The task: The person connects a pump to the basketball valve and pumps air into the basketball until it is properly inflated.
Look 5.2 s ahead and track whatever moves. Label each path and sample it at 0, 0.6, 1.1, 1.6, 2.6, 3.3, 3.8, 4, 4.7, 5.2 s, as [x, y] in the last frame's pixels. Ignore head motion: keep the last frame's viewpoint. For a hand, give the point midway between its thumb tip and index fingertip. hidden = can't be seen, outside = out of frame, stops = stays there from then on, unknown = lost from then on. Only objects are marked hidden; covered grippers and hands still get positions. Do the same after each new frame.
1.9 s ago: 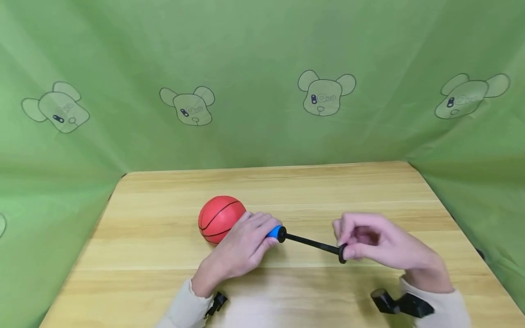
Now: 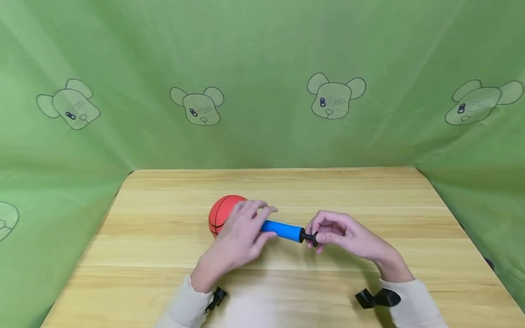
small red basketball: [231, 219] [241, 219] [244, 222] [244, 222] [242, 220] stops
blue hand pump with black plunger: [287, 231] [294, 237] [297, 238] stops
left hand: [289, 221] [274, 218] [276, 223] [277, 222] [275, 221] [274, 221] [274, 221] [274, 221] [280, 224] [279, 224]
right hand: [327, 235] [319, 233] [290, 232] [281, 229] stops

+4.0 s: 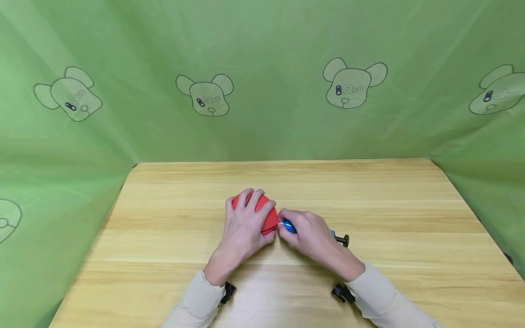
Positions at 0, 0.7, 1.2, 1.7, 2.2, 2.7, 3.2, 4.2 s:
blue hand pump with black plunger: [313, 232] [315, 233] [313, 232] [316, 234] [317, 236] [334, 238] [338, 237] [340, 240]
left hand: [286, 217] [292, 219] [291, 220] [290, 223] [290, 223] [286, 221] [293, 221] [282, 205]
right hand: [291, 224] [295, 227] [292, 225] [295, 228] [296, 229] [310, 230] [317, 227] [323, 230]

